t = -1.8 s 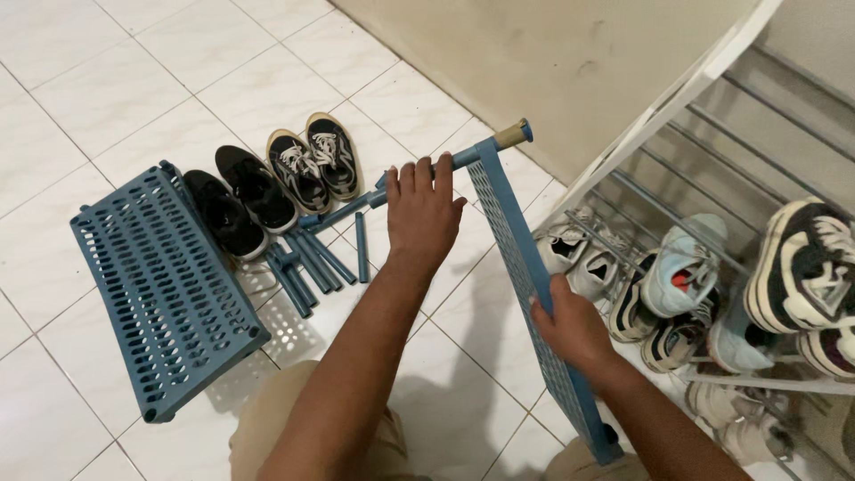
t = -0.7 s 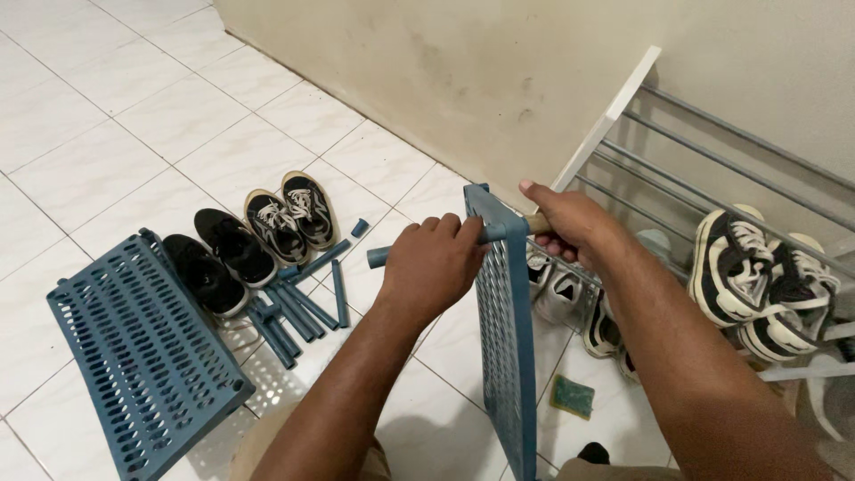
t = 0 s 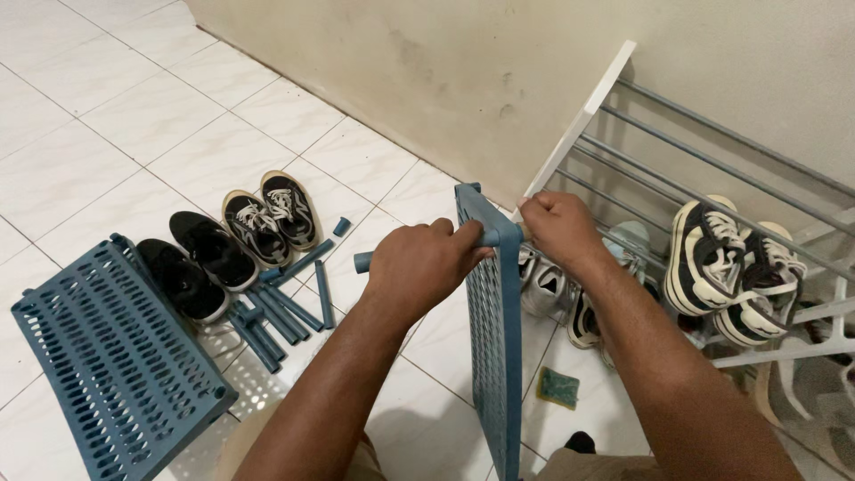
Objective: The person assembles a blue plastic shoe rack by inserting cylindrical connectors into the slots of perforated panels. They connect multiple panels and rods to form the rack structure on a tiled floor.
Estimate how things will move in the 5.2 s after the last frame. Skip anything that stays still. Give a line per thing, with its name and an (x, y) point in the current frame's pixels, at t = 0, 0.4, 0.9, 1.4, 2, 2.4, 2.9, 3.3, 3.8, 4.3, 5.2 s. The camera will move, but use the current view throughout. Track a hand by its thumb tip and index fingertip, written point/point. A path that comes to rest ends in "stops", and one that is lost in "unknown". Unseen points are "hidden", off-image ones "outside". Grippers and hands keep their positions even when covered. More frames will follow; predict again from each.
blue plastic rod: (418, 250) (422, 253) (420, 254) (419, 255) (418, 253) (418, 265) (417, 261) (416, 262) (425, 253) (427, 250) (489, 238)
left hand: (490, 254)/(463, 241) (494, 259)/(469, 246) (497, 256)/(470, 245) (496, 257)/(465, 252) (491, 268)/(469, 237) (496, 260)/(478, 254) (492, 270)/(473, 248) (496, 265)/(478, 252) (487, 272)/(478, 241) (491, 252)/(479, 248) (508, 255)/(497, 251)
right hand: (525, 203)/(530, 232) (520, 213)/(532, 239) (528, 196)/(534, 232) (527, 197)/(537, 232) (524, 196)/(529, 236) (524, 199)/(531, 237) (521, 199)/(530, 238) (524, 198)/(533, 238) (530, 197)/(538, 235) (533, 199)/(542, 235) (544, 194)/(553, 185)

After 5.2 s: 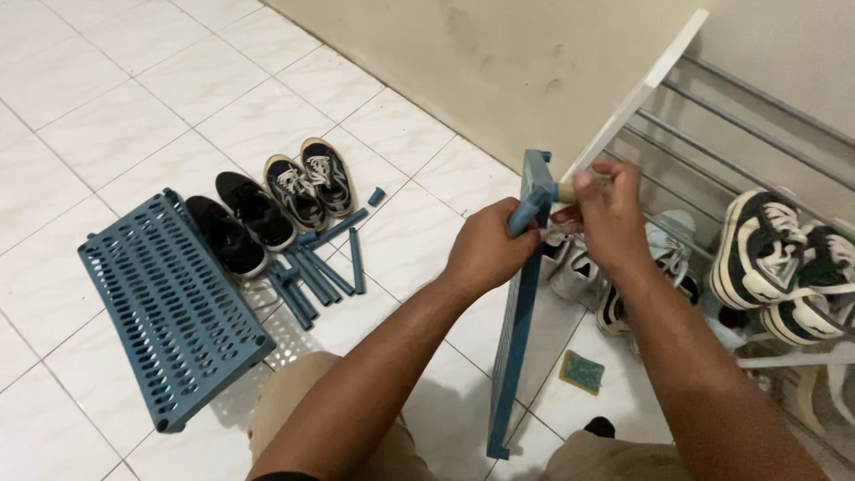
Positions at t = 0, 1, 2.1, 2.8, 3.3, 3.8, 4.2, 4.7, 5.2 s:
blue perforated panel: (518, 310) (466, 269) (466, 289) (512, 236) (562, 267) (558, 265) (543, 258) (555, 249) (550, 252)
blue plastic rod: (524, 215) (340, 315) (317, 287) hidden hidden hidden hidden hidden hidden
short tan connector with blue cap: (569, 192) (438, 173) (430, 180) (532, 123) (643, 352) (615, 319) (604, 326) (602, 320) (616, 325)
left hand: (542, 234)/(530, 230) (336, 292)/(331, 289) (391, 271)/(366, 268) (486, 214)/(480, 203) (519, 300)/(530, 285) (546, 310)/(553, 269) (573, 320)/(603, 255) (573, 313)/(587, 248) (575, 320)/(588, 250)
right hand: (583, 173)/(592, 166) (453, 372)/(463, 355) (511, 334)/(516, 331) (551, 314)/(549, 310) (648, 334)/(618, 322) (582, 330)/(594, 337) (583, 343)/(578, 335) (584, 334)/(583, 319) (595, 351)/(594, 345)

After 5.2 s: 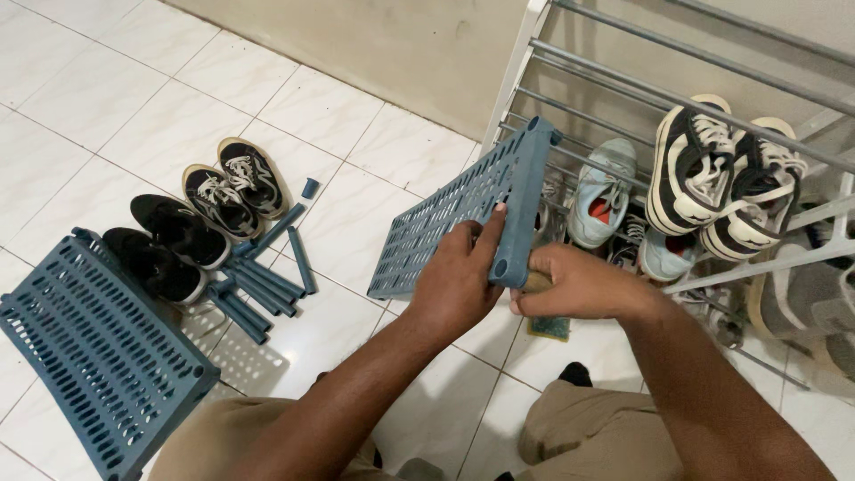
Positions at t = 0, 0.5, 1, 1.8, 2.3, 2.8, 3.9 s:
blue perforated panel: (462, 216) (457, 212) (454, 210) (439, 232) (446, 213) (438, 209) (440, 207)
left hand: (499, 282)/(498, 208) (492, 271)/(489, 199) (489, 268)/(478, 196) (496, 288)/(480, 206) (486, 278)/(467, 196) (488, 271)/(454, 190) (484, 269)/(455, 184)
right hand: (517, 311)/(521, 304) (500, 284)/(519, 278) (494, 277)/(511, 268) (517, 302)/(506, 292) (502, 290)/(516, 277) (488, 256)/(515, 251) (491, 269)/(511, 249)

